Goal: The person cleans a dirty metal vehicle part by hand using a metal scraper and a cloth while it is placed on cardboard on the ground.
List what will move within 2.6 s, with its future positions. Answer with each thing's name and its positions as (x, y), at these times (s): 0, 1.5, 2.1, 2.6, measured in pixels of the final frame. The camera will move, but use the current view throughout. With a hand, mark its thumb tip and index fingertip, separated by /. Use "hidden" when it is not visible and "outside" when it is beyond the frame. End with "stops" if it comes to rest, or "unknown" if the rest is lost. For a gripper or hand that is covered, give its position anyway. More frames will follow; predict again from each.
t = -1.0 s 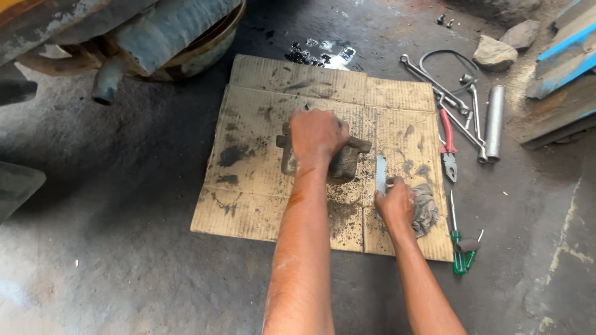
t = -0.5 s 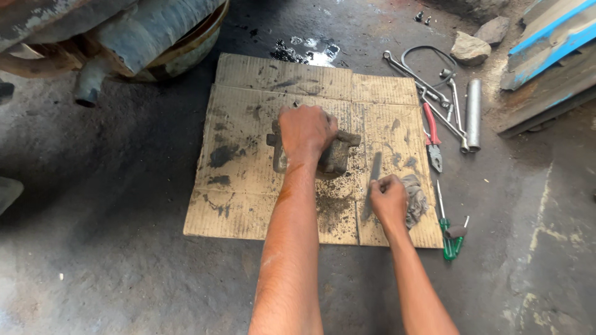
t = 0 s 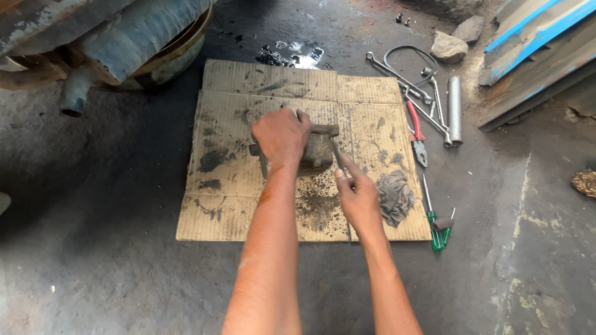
dirty metal vehicle part: (296, 149) (310, 149) (306, 153) (302, 155)
flat metal scraper blade: (342, 164) (336, 162) (343, 151) (336, 150)
left hand: (303, 109)/(290, 130) (315, 114)/(307, 129) (322, 130)/(315, 136) (317, 120)/(307, 130)
right hand: (337, 174)/(342, 154) (328, 158)/(332, 156) (333, 153)/(335, 154) (329, 149)/(332, 147)

